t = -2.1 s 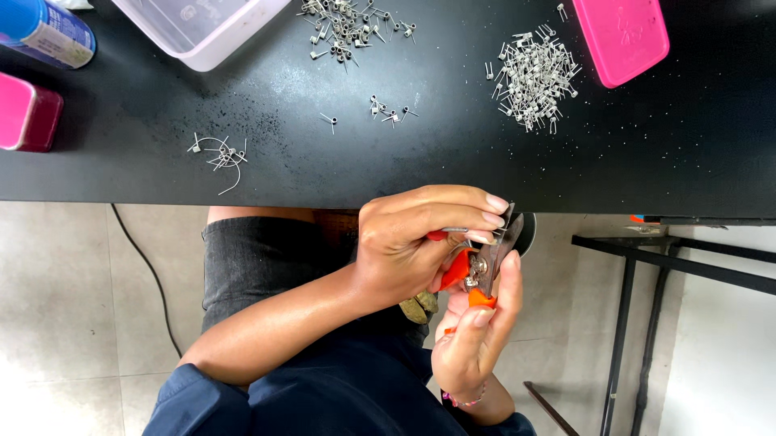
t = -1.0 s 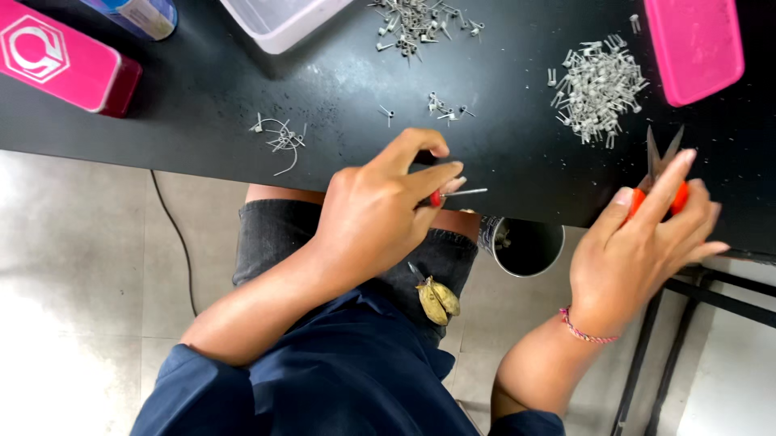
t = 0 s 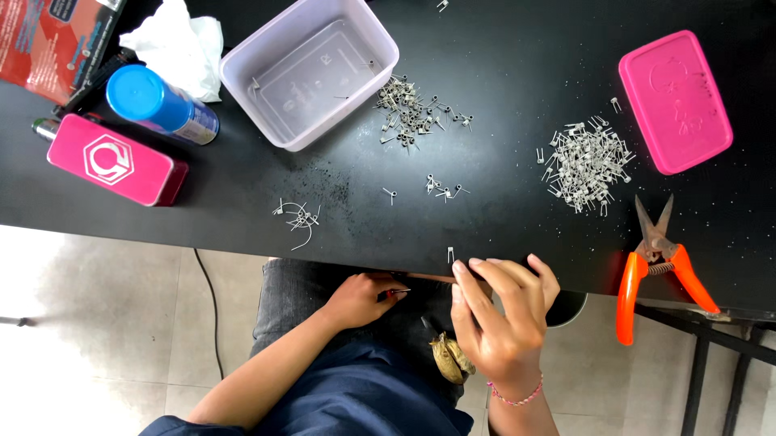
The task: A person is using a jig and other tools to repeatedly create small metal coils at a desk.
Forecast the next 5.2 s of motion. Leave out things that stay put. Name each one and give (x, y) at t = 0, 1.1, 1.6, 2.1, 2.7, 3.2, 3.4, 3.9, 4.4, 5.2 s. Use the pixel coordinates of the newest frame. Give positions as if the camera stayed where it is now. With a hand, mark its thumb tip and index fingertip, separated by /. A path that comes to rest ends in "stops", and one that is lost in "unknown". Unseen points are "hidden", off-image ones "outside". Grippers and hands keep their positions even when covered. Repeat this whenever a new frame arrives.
red-handled coiling rod: (390, 292) (392, 289) (382, 289) (380, 309) (383, 385) (399, 423) (398, 424) (418, 379) (440, 354) (427, 362)
pliers with yellowish wrapped handles: (445, 354) (445, 354) (445, 354) (445, 354) (445, 354) (445, 354) (445, 354) (449, 363) (473, 354) (495, 371)
small metal coil: (460, 189) (460, 189) (452, 193) (447, 267) (442, 350) (449, 404) (448, 405) (435, 368) (454, 343) (455, 341)
left hand: (403, 295)/(409, 289) (403, 293)/(406, 290) (395, 294)/(397, 288) (395, 312)/(401, 305) (404, 398)/(408, 373) (394, 425)/(402, 417) (398, 428)/(406, 417) (417, 385)/(422, 383) (439, 359)/(441, 353) (419, 369)/(426, 365)
right hand: (466, 282)/(454, 270) (532, 217)/(551, 204) (464, 201)/(454, 185) (482, 214)/(492, 221) (462, 367)/(455, 353) (457, 406)/(452, 402) (453, 409)/(453, 402) (433, 355)/(444, 331) (453, 385)/(460, 350) (467, 415)/(488, 410)

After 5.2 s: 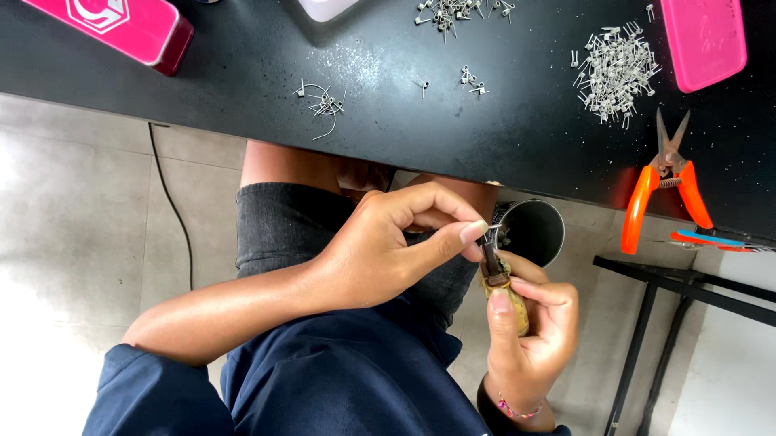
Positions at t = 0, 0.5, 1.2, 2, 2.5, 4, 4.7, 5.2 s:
red-handled coiling rod: (480, 228) (470, 220) (480, 235) hidden hidden (499, 232) stops
pliers with yellowish wrapped handles: (500, 285) (488, 278) (483, 290) (452, 257) (477, 262) (512, 267) stops
left hand: (475, 231)/(475, 235) (455, 232)/(472, 209) (464, 241)/(480, 235) unknown
right hand: (500, 295)/(518, 293) (490, 294)/(509, 293) (507, 303)/(516, 291) (457, 262)/(466, 246) (461, 267)/(465, 250) (522, 292)/(529, 281) (512, 297)/(526, 289) (511, 300)/(523, 293)

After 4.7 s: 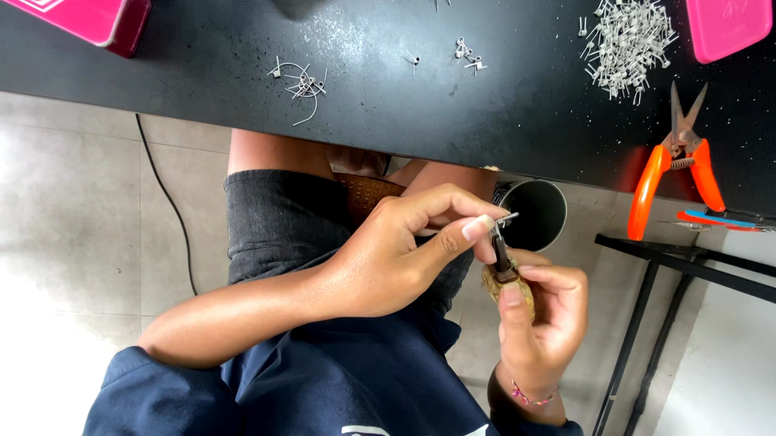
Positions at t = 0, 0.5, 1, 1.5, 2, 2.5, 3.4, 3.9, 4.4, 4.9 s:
red-handled coiling rod: (497, 219) (498, 225) (494, 216) (493, 220) (470, 228) (476, 222) (462, 249) (472, 239) (458, 242) (474, 228)
small metal coil: (498, 223) (500, 228) (500, 218) (499, 221) (503, 229) (491, 225) (495, 249) (483, 240) (494, 238) (489, 230)
left hand: (480, 225)/(502, 221) (482, 229)/(500, 228) (488, 226)/(497, 206) (490, 226)/(496, 205) (468, 229)/(505, 210) (471, 221)/(485, 214) (482, 260)/(486, 240) (464, 228)/(491, 247) (468, 246)/(491, 229) (465, 236)/(476, 221)
right hand: (512, 291)/(526, 281) (510, 295)/(522, 286) (505, 293)/(530, 296) (502, 297)/(526, 301) (503, 307)/(532, 307) (499, 302)/(524, 306) (504, 302)/(529, 299) (495, 294)/(517, 287) (498, 298)/(521, 290) (497, 289)/(518, 287)

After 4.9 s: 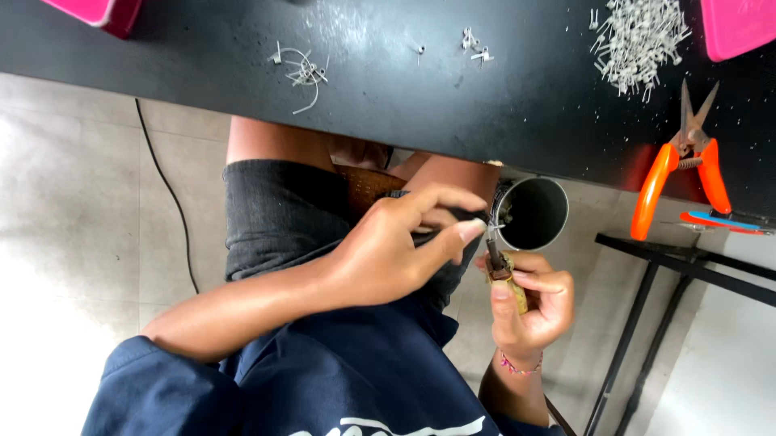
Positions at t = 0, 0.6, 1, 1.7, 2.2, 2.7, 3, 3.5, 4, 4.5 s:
red-handled coiling rod: (478, 224) (474, 226) (486, 227) (472, 224) (477, 232) (484, 232) (482, 231) (499, 253) (492, 316) (466, 330)
pliers with yellowish wrapped handles: (502, 274) (502, 268) (499, 271) (499, 275) (501, 277) (509, 289) (508, 290) (508, 301) (520, 318) (498, 338)
small metal coil: (492, 226) (486, 226) (490, 228) (488, 229) (489, 234) (500, 238) (499, 238) (504, 258) (491, 314) (462, 325)
left hand: (468, 232)/(479, 217) (465, 225)/(483, 220) (473, 231)/(479, 213) (472, 230)/(486, 207) (471, 220)/(487, 237) (487, 235)/(486, 231) (485, 232)/(485, 231) (479, 247)/(495, 248) (483, 312)/(488, 301) (449, 307)/(454, 314)
right hand: (499, 286)/(520, 284) (495, 277)/(516, 277) (493, 284)/(514, 283) (497, 290)/(520, 288) (496, 290)/(520, 290) (507, 301)/(530, 300) (506, 300)/(528, 298) (519, 316)/(533, 310) (535, 330)/(543, 316) (503, 363)/(516, 342)

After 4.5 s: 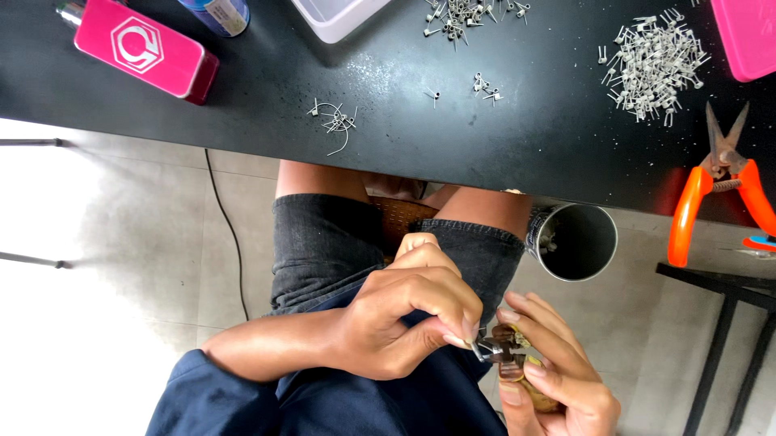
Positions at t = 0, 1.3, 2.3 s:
red-handled coiling rod: (473, 348) (476, 359) (476, 272)
pliers with yellowish wrapped handles: (514, 361) (533, 342) (514, 338)
small metal coil: (474, 345) (471, 356) (500, 278)
left hand: (457, 326)/(463, 333) (469, 344)/(469, 348) (482, 273)/(474, 286)
right hand: (519, 387)/(532, 366) (539, 359)/(552, 350) (516, 360)/(542, 351)

